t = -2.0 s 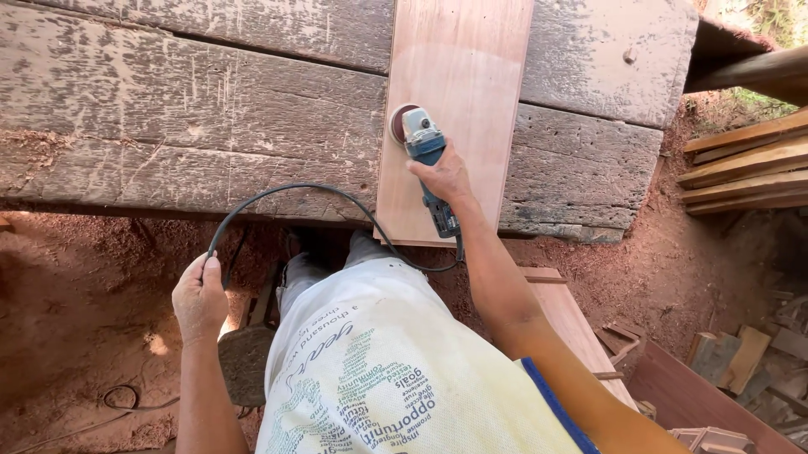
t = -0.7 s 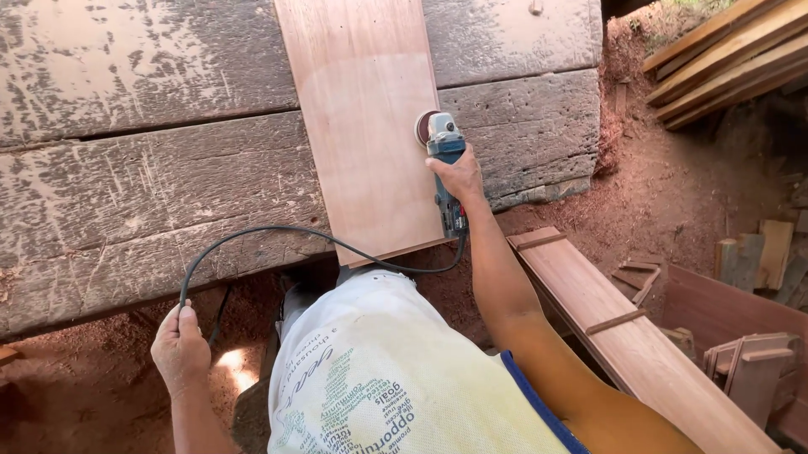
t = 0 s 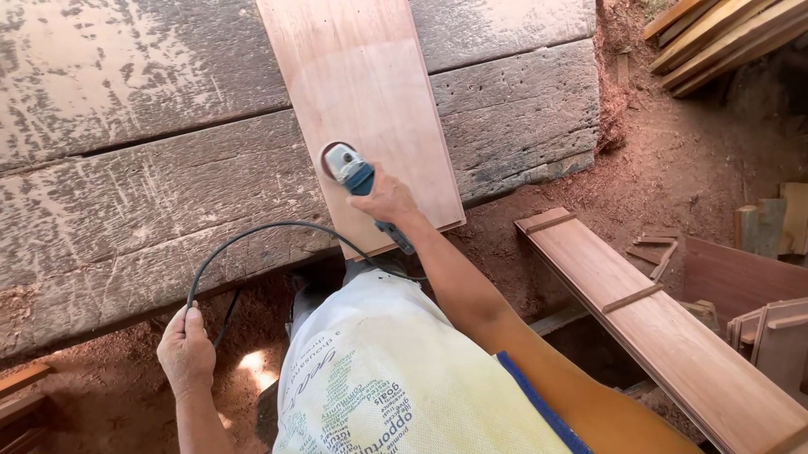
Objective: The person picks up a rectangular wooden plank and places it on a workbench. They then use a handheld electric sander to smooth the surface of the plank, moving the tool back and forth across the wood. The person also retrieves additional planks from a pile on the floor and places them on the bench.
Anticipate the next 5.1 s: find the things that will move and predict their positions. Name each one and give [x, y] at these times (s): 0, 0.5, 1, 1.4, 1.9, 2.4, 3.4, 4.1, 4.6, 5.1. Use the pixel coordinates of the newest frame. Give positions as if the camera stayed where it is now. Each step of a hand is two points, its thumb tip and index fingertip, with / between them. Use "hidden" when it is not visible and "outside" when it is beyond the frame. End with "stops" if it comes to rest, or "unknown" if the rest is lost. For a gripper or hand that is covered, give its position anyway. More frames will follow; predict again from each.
blue electric sander: [362, 187] [453, 139] [425, 57] [410, 35] [340, 42] [308, 26] outside outside outside outside
black power cord: [288, 223] [298, 225] [297, 200] [303, 198] [277, 196] [260, 196] [305, 158] [291, 154] [270, 160] [261, 166]
left hand: [191, 310]/[194, 302] [193, 303]/[194, 298] [186, 285]/[186, 283] [201, 288]/[202, 288] [194, 308]/[204, 302] [183, 325]/[193, 317] [204, 283]/[212, 281] [207, 285]/[216, 283] [201, 294]/[212, 294] [199, 301]/[210, 300]
right hand: [351, 200]/[370, 161] [432, 139]/[458, 125] [406, 55]/[432, 39] [389, 35]/[414, 17] [322, 50]/[342, 23] [287, 34]/[309, 7] outside outside outside outside

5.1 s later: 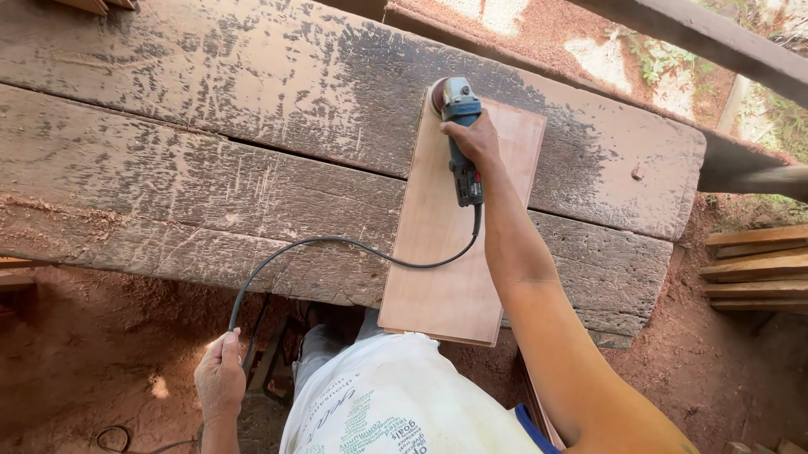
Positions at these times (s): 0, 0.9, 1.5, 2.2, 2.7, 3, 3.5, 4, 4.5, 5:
blue electric sander: [462, 131] [559, 184] [531, 200] [477, 180] [446, 162] [508, 179] [555, 227] [519, 225] [463, 215] [440, 208]
black power cord: [346, 240] [392, 247] [385, 244] [363, 238] [335, 237] [363, 238] [384, 255] [377, 259] [355, 261] [334, 257]
left hand: [231, 335]/[237, 332] [249, 322]/[253, 320] [248, 313]/[252, 309] [242, 329]/[249, 325] [221, 338]/[228, 332] [232, 335]/[239, 330] [237, 331]/[243, 326] [234, 338]/[241, 331] [225, 348]/[232, 340] [214, 352]/[222, 343]
right hand: [444, 128]/[470, 117] [546, 171]/[570, 173] [518, 190]/[542, 189] [460, 176]/[487, 166] [430, 157]/[458, 144] [493, 169]/[519, 167] [544, 212]/[564, 212] [505, 216]/[530, 214] [447, 212]/[472, 200] [423, 207]/[449, 190]

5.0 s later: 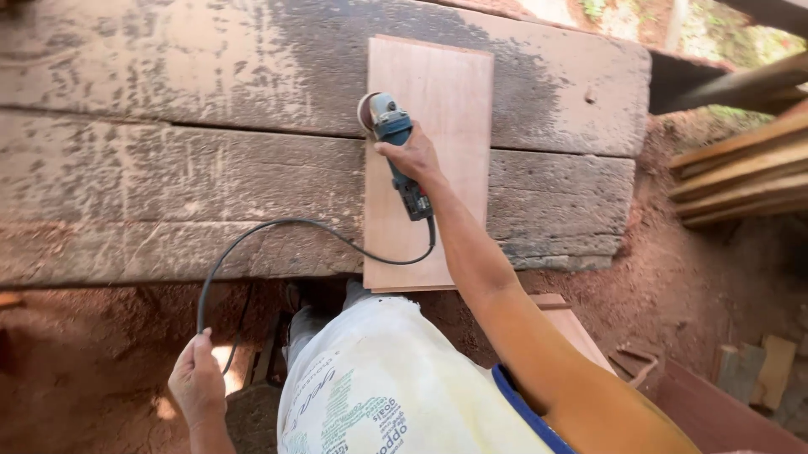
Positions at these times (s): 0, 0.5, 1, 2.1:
blue electric sander: [398, 146] [470, 141] [492, 167] [392, 167]
black power cord: [303, 221] [337, 223] [347, 225] [301, 232]
left hand: [201, 337]/[208, 328] [212, 324]/[219, 317] [221, 318]/[228, 312] [196, 347]/[205, 339]
right hand: [379, 147]/[402, 127] [454, 134]/[482, 127] [478, 158]/[501, 151] [376, 169]/[402, 146]

